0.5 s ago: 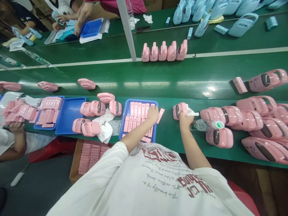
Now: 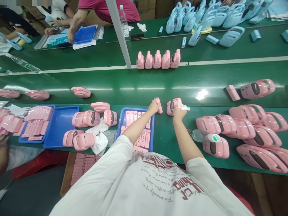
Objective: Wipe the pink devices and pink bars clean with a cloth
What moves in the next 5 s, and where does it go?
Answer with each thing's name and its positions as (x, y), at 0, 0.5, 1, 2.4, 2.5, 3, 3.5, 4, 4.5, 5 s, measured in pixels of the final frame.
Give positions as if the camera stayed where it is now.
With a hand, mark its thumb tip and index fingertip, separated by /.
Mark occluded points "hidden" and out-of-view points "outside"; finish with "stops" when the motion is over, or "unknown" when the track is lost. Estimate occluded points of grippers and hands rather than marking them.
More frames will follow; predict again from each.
white cloth: (183, 106) (170, 88) (177, 92) (182, 147) (186, 148) (197, 153) (201, 164) (197, 151) (166, 166) (226, 161)
pink device with handle: (173, 107) (163, 91) (181, 90) stops
pink bar: (159, 108) (160, 92) stops
pink bar: hidden (148, 121) (148, 117) (155, 135) (156, 138) (171, 153) (171, 160) (172, 163) (163, 141) (157, 137)
right hand: (175, 104)/(177, 105) (164, 87)/(166, 87) (179, 90)/(174, 90) (189, 147)/(183, 145) (192, 148)/(186, 145) (214, 158)/(201, 147) (197, 179)/(192, 162) (219, 164)/(194, 147) (169, 188)/(167, 186) (220, 152)/(230, 153)

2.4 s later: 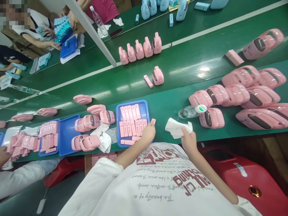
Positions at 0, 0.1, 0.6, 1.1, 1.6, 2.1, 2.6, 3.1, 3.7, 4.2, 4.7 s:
white cloth: (177, 127) (180, 127) (182, 127) (180, 133) (177, 124) (155, 144) (222, 131) (223, 148) (139, 96) (127, 92) (144, 122)
pink device with handle: (212, 118) (212, 118) (212, 118) (212, 118) (212, 118) (212, 118) (212, 118) (207, 139) (134, 91) (123, 87) (128, 83)
pink device with handle: (83, 100) (83, 100) (83, 100) (83, 100) (83, 100) (83, 100) (83, 100) (83, 100) (83, 100) (82, 95) (93, 86)
pink bar: (153, 123) (154, 126) (156, 132) (158, 140) (158, 141) (152, 125) (146, 124) (140, 117) (116, 88) (123, 88) (123, 88)
left hand: (153, 127)/(154, 122) (153, 129)/(154, 123) (150, 140)/(150, 134) (156, 145)/(158, 132) (156, 146)/(163, 137) (141, 116)/(161, 126) (143, 112)/(156, 120) (142, 118)/(143, 116) (118, 87)/(118, 88) (93, 90)/(92, 94) (112, 93)/(112, 92)
right hand: (182, 126)/(178, 126) (185, 126)/(181, 125) (196, 126)/(186, 121) (178, 147)/(173, 134) (195, 129)/(176, 121) (158, 162)/(159, 161) (215, 123)/(226, 122) (210, 135)/(217, 142) (133, 91)/(137, 92) (122, 87)/(124, 87) (144, 113)/(144, 116)

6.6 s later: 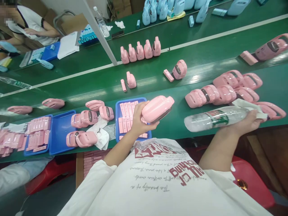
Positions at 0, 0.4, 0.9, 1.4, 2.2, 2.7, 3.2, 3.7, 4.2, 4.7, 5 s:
white cloth: (250, 109) (210, 100) (157, 112) (163, 114) (173, 106) (159, 115) (172, 97) (159, 122) (169, 116) stops
clear plastic bottle: (216, 119) (192, 112) (195, 112) stops
pink device with handle: (158, 109) (151, 110) (159, 105) (156, 111) (150, 122) (152, 112) (154, 105) (158, 104) (160, 106) stops
pink bar: hidden hidden hidden hidden hidden hidden (137, 108) (137, 108) (137, 108) (138, 107) (142, 102)
left hand: (158, 123)/(151, 103) (153, 119)/(150, 105) (158, 116)/(151, 104) unknown
right hand: (260, 109)/(259, 96) (205, 103)/(203, 104) (157, 125)/(149, 120) (162, 125)/(159, 112) (171, 117)/(167, 116) (153, 128)/(149, 125) (173, 108)/(168, 99) (166, 106)/(159, 107) (173, 112)/(172, 111) stops

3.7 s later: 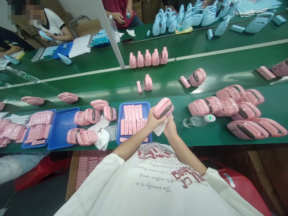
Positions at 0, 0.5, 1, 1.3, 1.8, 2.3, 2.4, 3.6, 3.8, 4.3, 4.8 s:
white cloth: (161, 127) (171, 123) (171, 123) (170, 122) (172, 119) (179, 122) (179, 124) (171, 116) (166, 122) (170, 124) (184, 144)
pink bar: (140, 112) (140, 112) (142, 110) (147, 106) (153, 111) (156, 124) (157, 128) (163, 123) (162, 121) (159, 117) (159, 128)
left hand: (166, 117)/(157, 108) (164, 120)/(160, 110) (145, 115)/(143, 111) (148, 110)/(145, 107) (157, 116)/(159, 114) (158, 124)/(157, 123) (156, 129)/(157, 130) (157, 122)/(161, 125) (159, 121)/(160, 123) (155, 117)/(157, 116) (159, 134)/(156, 124)
right hand: (169, 112)/(163, 113) (175, 119)/(174, 118) (175, 118)/(174, 117) (174, 117)/(173, 117) (179, 115)/(176, 114) (186, 120)/(182, 119) (186, 121)/(182, 122) (167, 123)/(168, 119) (158, 120)/(164, 126) (171, 118)/(175, 126) (179, 139)/(179, 135)

